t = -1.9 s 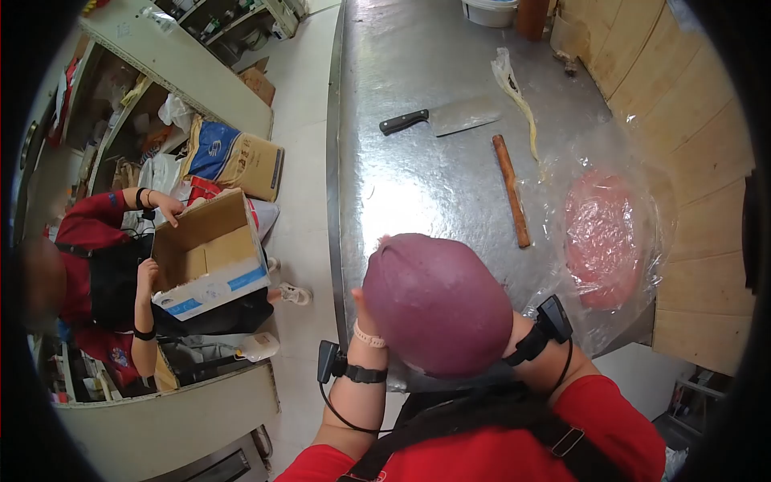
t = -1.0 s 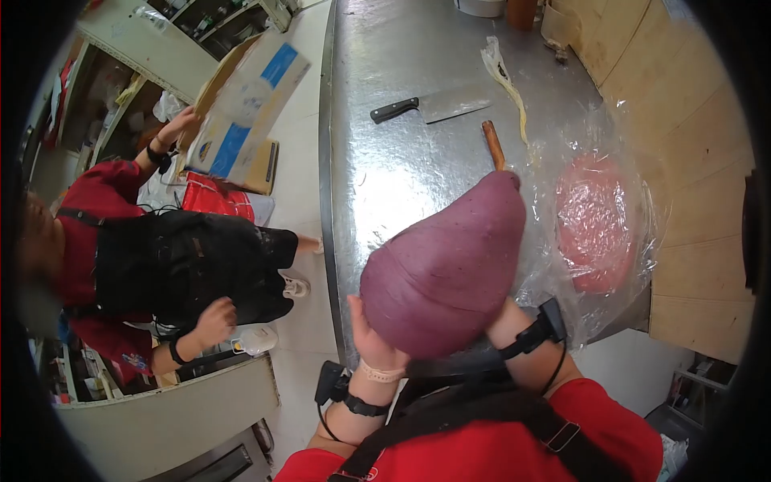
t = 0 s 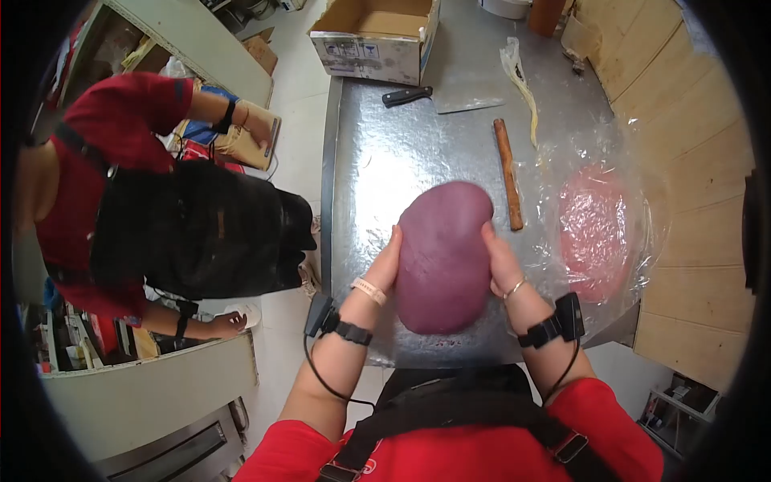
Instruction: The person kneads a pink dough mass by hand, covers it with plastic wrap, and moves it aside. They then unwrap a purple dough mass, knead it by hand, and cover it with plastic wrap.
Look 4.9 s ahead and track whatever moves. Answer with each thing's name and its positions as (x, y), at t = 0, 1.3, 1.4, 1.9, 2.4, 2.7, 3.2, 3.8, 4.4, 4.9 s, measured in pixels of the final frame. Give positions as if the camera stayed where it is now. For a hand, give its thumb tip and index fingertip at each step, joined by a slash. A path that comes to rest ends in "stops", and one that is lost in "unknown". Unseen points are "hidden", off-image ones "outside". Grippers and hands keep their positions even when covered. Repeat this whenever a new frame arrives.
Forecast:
purple dough: (443, 258) (440, 269) (442, 266) (444, 283) (435, 295) (432, 301) (442, 258) (440, 263) (436, 248) (428, 244)
left hand: (405, 232)/(406, 233) (415, 234)/(396, 201) (432, 227)/(412, 190) (394, 228)/(425, 231) (416, 276)/(394, 230) (402, 251)/(412, 259) (394, 202)/(432, 209) (391, 294)/(361, 251) (364, 235)/(389, 237) (375, 260)/(347, 230)
right hand: (487, 224)/(466, 225) (458, 223)/(478, 196) (448, 221)/(475, 191) (461, 205)/(438, 226) (451, 287)/(451, 228) (425, 266)/(428, 256) (472, 199)/(440, 210) (485, 292)/(510, 250) (502, 219)/(475, 219) (476, 229)/(486, 196)

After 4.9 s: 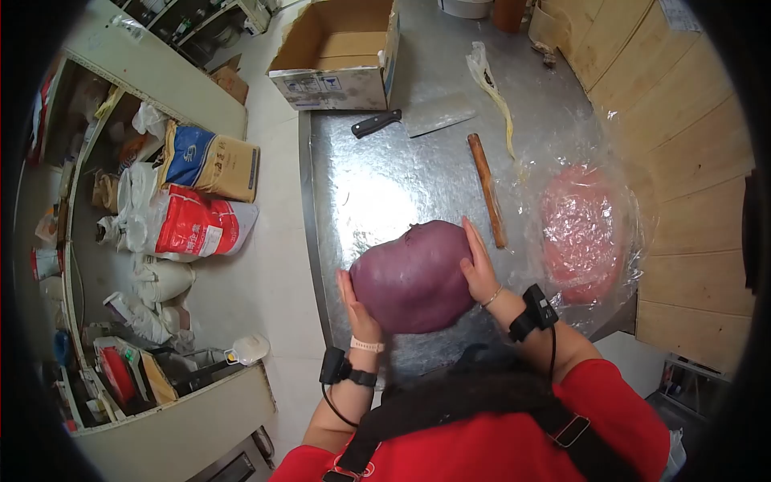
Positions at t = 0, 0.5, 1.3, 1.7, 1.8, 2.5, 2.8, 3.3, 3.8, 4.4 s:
purple dough: (413, 280) (417, 265) (430, 281) (427, 286) (432, 283) (432, 293) (433, 294) (432, 288) (432, 295) (424, 306)
left hand: (364, 303)/(335, 274) (345, 234)/(397, 222) (387, 252)/(389, 241) (414, 268)/(395, 232) (437, 269)/(421, 237) (404, 314)/(392, 287) (436, 318)/(432, 259) (422, 302)/(417, 255) (429, 248)/(418, 245) (398, 360)/(392, 342)
right hand: (458, 258)/(466, 222) (465, 211)/(420, 221) (463, 256)/(455, 249) (433, 264)/(437, 226) (429, 272)/(426, 241) (470, 306)/(471, 272) (448, 323)/(442, 260) (453, 299)/(449, 258) (434, 255)/(438, 248) (482, 335)/(477, 317)

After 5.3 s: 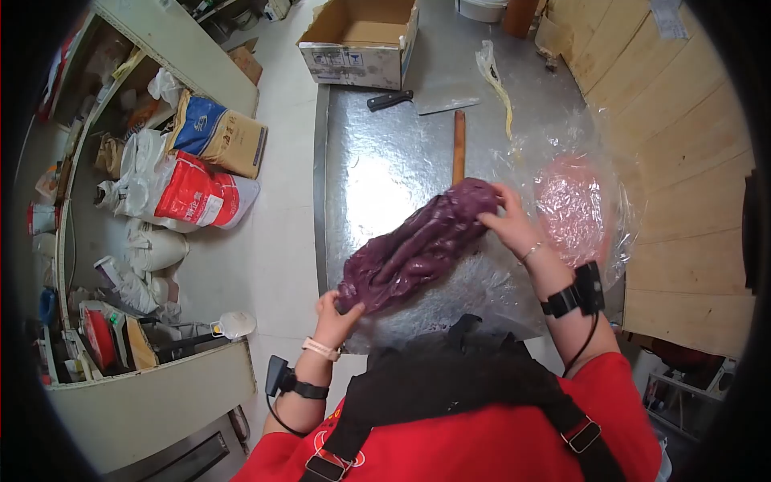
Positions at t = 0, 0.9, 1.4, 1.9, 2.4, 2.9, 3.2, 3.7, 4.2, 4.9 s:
purple dough: (417, 248) (400, 228) (399, 251) (335, 202) (346, 205) (426, 204) (396, 206) (419, 212) (456, 169) (387, 196)
left hand: (359, 310)/(337, 293) (362, 263)/(354, 247) (379, 227)/(379, 233) (288, 219)/(312, 160) (194, 235)/(268, 147) (342, 227)/(316, 154) (323, 187)/(365, 159) (353, 188)/(404, 160) (305, 133)/(323, 105) (282, 173)/(330, 121)
right hand: (481, 217)/(493, 186) (436, 256)/(423, 244) (415, 203)/(420, 216) (465, 186)/(443, 189) (428, 183)/(390, 178) (435, 176)/(397, 183) (399, 116)/(373, 147) (451, 180)/(406, 169) (494, 118)/(424, 121) (462, 148)/(437, 154)

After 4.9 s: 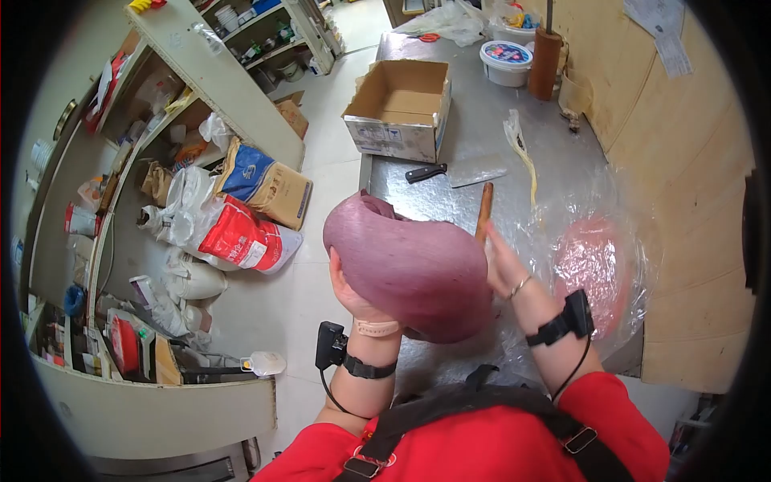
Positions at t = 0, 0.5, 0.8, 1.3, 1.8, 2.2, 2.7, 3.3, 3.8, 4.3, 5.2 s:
purple dough: (416, 270) (439, 285) (440, 291) (444, 295) (438, 323) (443, 323) (441, 324) (442, 326) (430, 313) (419, 338) (420, 347)
left hand: (332, 251)/(370, 213) (373, 269)/(379, 241) (462, 333)/(393, 249) (394, 280)/(422, 273) (427, 342)/(386, 300) (437, 305)/(412, 275) (419, 285)/(423, 285) (420, 325)/(411, 325) (390, 353)/(402, 306) (417, 390)/(390, 359) (431, 323)/(421, 321)
right hand: (484, 225)/(463, 229) (466, 253)/(443, 254) (469, 261)/(448, 260) (469, 267)/(458, 232) (455, 352)/(469, 293) (431, 294)/(434, 276) (432, 283)/(439, 278) (468, 324)/(462, 325) (446, 359)/(442, 324) (465, 320)/(478, 301) (436, 351)/(451, 313)

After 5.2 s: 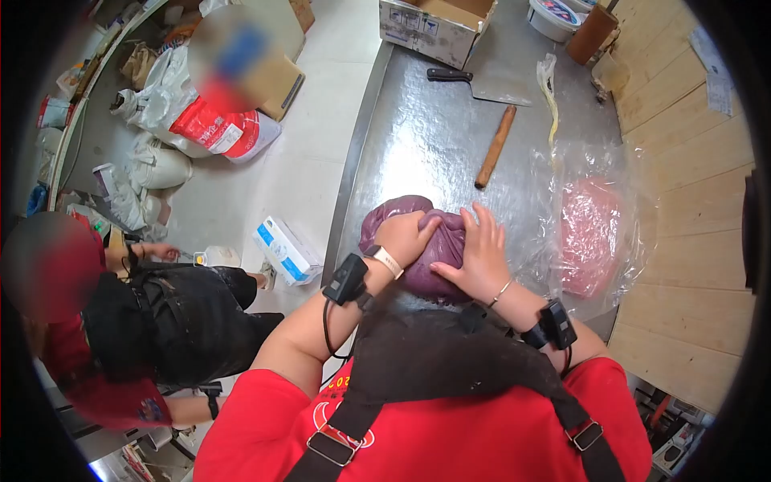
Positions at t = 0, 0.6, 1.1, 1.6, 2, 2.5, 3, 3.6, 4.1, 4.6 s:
purple dough: (422, 248) (424, 251) (438, 247) (430, 234) (423, 225) (432, 211) (444, 225) (450, 231) (457, 222) (462, 228)
wooden rolling pin: (495, 146) (495, 146) (495, 146) (495, 146) (495, 146) (495, 146) (495, 146) (509, 131) (521, 141) (521, 141)
left hand: (436, 225)/(421, 222) (408, 238)/(382, 195) (428, 197)/(414, 202) (405, 223)/(389, 215) (424, 226)/(404, 198) (434, 222)/(417, 196) (455, 197)/(447, 189) (439, 189)/(418, 185) (417, 181)/(395, 160) (433, 187)/(442, 195)
right hand: (440, 256)/(468, 215) (471, 220)/(482, 189) (473, 217)/(451, 224) (479, 194)/(476, 187) (426, 225)/(444, 190) (454, 216)/(457, 192) (450, 204)/(452, 178) (480, 161)/(482, 152) (480, 179)/(487, 159) (461, 177)/(442, 195)

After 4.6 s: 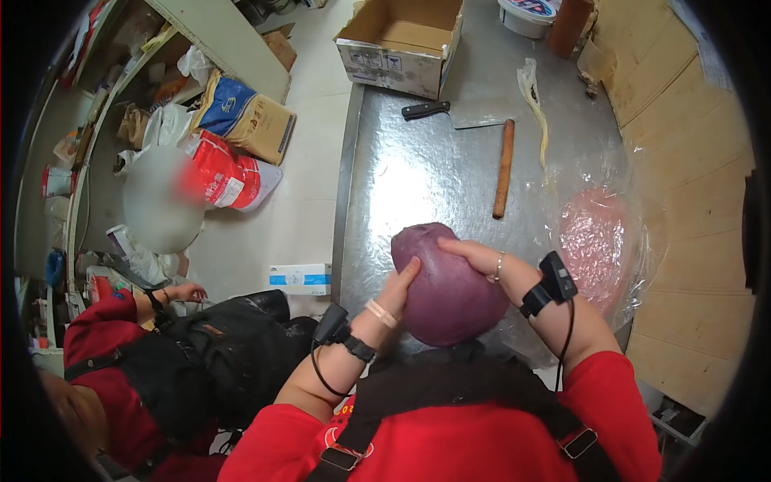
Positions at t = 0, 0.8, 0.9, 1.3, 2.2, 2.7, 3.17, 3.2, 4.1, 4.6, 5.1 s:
purple dough: (447, 287) (436, 268) (438, 262) (439, 262) (453, 271) (450, 263) (470, 280) (471, 281) (503, 289) (529, 334) (529, 334)
clear plastic wrap sheet: (590, 241) (590, 241) (590, 241) (590, 241) (590, 241) (590, 241) (620, 255) (619, 253) (617, 262) (586, 278) (616, 303)
left hand: (412, 252)/(427, 251) (409, 227)/(416, 216) (383, 250)/(367, 238) (402, 260)/(421, 261) (460, 250)/(452, 218) (392, 252)/(374, 237) (452, 272)/(450, 264) (453, 276)/(454, 270) (494, 274)/(484, 253) (564, 300)/(521, 254) (396, 267)/(404, 201)
right hand: (440, 236)/(428, 250) (454, 234)/(465, 202) (483, 260)/(504, 244) (459, 258)/(446, 257) (450, 251)/(457, 219) (531, 304)/(566, 277) (667, 284)/(674, 250) (657, 284)/(678, 247) (556, 332)/(563, 278) (645, 307)/(667, 290) unknown

